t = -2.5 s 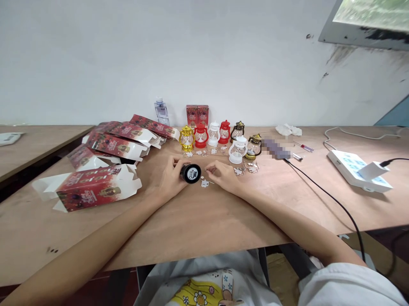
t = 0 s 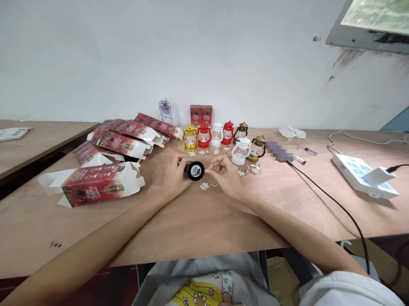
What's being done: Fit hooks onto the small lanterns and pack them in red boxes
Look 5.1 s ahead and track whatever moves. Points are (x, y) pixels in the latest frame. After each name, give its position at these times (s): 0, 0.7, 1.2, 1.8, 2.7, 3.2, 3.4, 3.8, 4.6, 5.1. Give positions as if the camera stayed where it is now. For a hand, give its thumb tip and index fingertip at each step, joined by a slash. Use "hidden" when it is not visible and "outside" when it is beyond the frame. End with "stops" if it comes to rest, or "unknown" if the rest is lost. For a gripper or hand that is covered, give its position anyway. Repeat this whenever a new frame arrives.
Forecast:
white battery cover: (204, 186) (204, 186) (204, 186) (204, 186) (200, 187) (199, 188) (199, 184) (200, 181) (203, 174) (196, 180)
left hand: (194, 173)/(193, 163) (198, 175)/(197, 166) (198, 175)/(198, 168) (187, 169)/(190, 162) (191, 172)/(192, 163) (190, 172)/(192, 164) (191, 172)/(192, 164) (192, 172)/(192, 164) (192, 172)/(193, 165) (197, 176)/(199, 169)
right hand: (207, 171)/(211, 166) (204, 177)/(201, 180) (202, 177)/(207, 170) (207, 186)/(204, 178) (200, 189)/(202, 186) (203, 189)/(202, 190) (202, 188)/(203, 188) (204, 182)/(205, 185) (210, 176)/(209, 176) (207, 179)/(205, 177)

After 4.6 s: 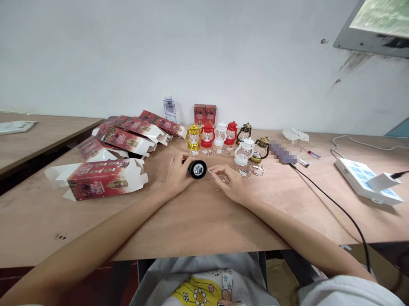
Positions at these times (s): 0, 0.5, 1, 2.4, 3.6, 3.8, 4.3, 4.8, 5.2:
black mini lantern: (197, 169) (201, 175) (202, 176) (198, 173) (202, 178) (202, 179) (203, 183) (202, 179) (201, 179)
white battery cover: (210, 172) (204, 178) (204, 179) (201, 175) (204, 181) stops
left hand: (194, 171)/(196, 163) (200, 174)/(202, 167) (202, 175)/(204, 169) (198, 171)/(198, 167) (203, 175)/(203, 171) stops
right hand: (214, 175)/(212, 175) (210, 178)/(209, 176) (213, 177)/(208, 180) (209, 182)/(202, 175) (209, 177)/(209, 180) (208, 178)/(209, 179) (205, 180)/(209, 179) (206, 183)/(206, 174) (207, 181)/(206, 176)

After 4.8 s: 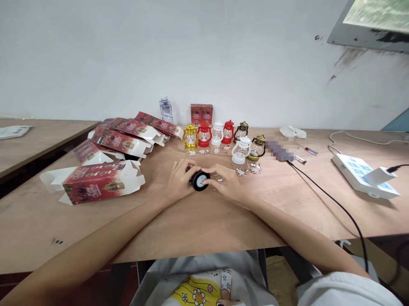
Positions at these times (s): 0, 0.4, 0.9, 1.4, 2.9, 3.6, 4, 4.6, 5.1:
small white plastic tab: (220, 180) (220, 180) (220, 180) (218, 179) (200, 182) (201, 183) (199, 186) hidden hidden
left hand: (202, 176)/(199, 172) (201, 177)/(200, 172) (194, 173)/(197, 169) (196, 174)/(199, 170) (201, 176)/(201, 172) (201, 176)/(201, 172) (203, 177)/(201, 172) stops
right hand: (203, 183)/(202, 174) (203, 181)/(203, 176) (223, 174)/(221, 176) (220, 181)/(216, 183) (206, 183)/(205, 189) (206, 185)/(204, 189) (203, 185)/(203, 187) (203, 184)/(208, 180) (202, 186)/(208, 180)

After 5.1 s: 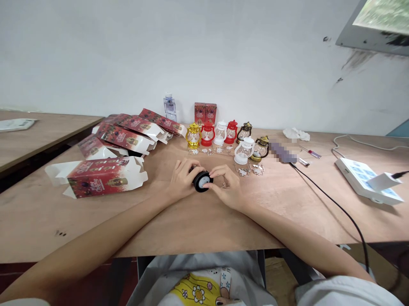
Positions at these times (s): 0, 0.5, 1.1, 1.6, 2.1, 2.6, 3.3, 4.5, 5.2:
black mini lantern: (202, 180) (203, 173) (204, 174) (181, 160) (186, 163) (190, 161) (192, 162) (193, 164) (197, 171)
white battery cover: (204, 182) (207, 174) (208, 175) hidden hidden hidden hidden hidden hidden
metal wire hook: (220, 182) (220, 182) (220, 182) (216, 176) (220, 183) (218, 184) (221, 167) (215, 171) (215, 172)
left hand: (207, 177)/(204, 171) (201, 168)/(202, 166) (197, 164)/(200, 167) (184, 151)/(176, 148) (183, 151)/(183, 156) (183, 153)/(183, 155) (184, 154)/(187, 156) (186, 155)/(192, 160) (193, 159)/(196, 163)
right hand: (204, 184)/(211, 179) (189, 202)/(185, 195) (161, 205)/(168, 210) (216, 179)/(214, 177) (218, 181)/(216, 182) (222, 179)/(221, 181) (221, 166)/(220, 165) (213, 177)/(215, 168) (217, 169)/(217, 172)

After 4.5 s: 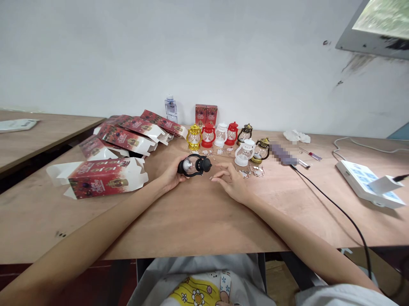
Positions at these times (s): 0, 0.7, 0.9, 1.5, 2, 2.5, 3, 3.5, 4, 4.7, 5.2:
black mini lantern: (194, 166) (198, 172) (198, 173) (199, 169) (192, 158) (207, 166) (224, 165) (224, 164) (225, 160) stops
red cardboard lantern box: (101, 178) (101, 178) (101, 178) (101, 178) (101, 178) (101, 178) (101, 178) (104, 170) (190, 167) (187, 175) (184, 177)
metal wire hook: (216, 173) (216, 173) (215, 174) (216, 171) (202, 158) (221, 165) (228, 165) (226, 165) hidden hidden hidden
left hand: (187, 156)/(193, 161) (194, 160)/(197, 164) (193, 161)/(196, 164) (192, 157)/(192, 159) (190, 157)/(182, 155) (203, 172)/(195, 165) (191, 177)/(188, 150) (129, 172)/(133, 149) (200, 180)/(195, 169) (196, 188)/(199, 182) (198, 193)/(195, 190)
right hand: (213, 179)/(215, 169) (218, 171)/(217, 174) (217, 172)/(217, 175) (220, 167)/(219, 172) (215, 197)/(206, 195) (220, 169)/(217, 161) (218, 168)/(227, 158) (221, 167)/(236, 153) (206, 190)/(205, 174) (210, 186)/(207, 184) (212, 178)/(207, 178)

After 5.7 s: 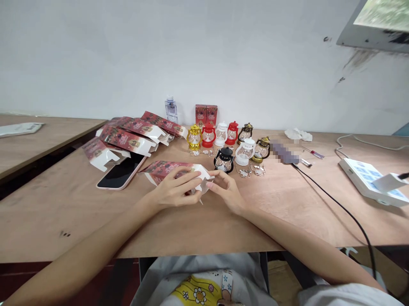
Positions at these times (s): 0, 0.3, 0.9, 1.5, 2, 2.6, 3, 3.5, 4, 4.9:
black mini lantern: (224, 161) (224, 161) (224, 161) (224, 161) (224, 161) (224, 161) (224, 161) (225, 160) (203, 135) (200, 167)
red cardboard lantern box: (179, 177) (181, 177) (187, 175) (182, 177) (182, 178) (199, 168) (190, 162) (192, 167) (197, 172) (198, 173)
metal wire hook: hidden hidden hidden hidden hidden hidden hidden (228, 159) (210, 125) hidden
left hand: (197, 188)/(196, 195) (200, 186)/(196, 190) (200, 187)/(203, 175) (197, 191)/(201, 183) (201, 200)/(204, 185) (204, 199)/(193, 158) (197, 174)/(175, 142) (198, 181)/(186, 145) (203, 185)/(185, 149) (202, 187)/(189, 147)
right hand: (207, 185)/(207, 177) (208, 186)/(214, 171) (215, 179)/(213, 174) (203, 192)/(207, 185) (201, 193)/(208, 181) (203, 199)/(203, 177) (210, 187)/(206, 175) (224, 161)/(237, 139) (216, 125)/(214, 110) (205, 152)/(199, 158)

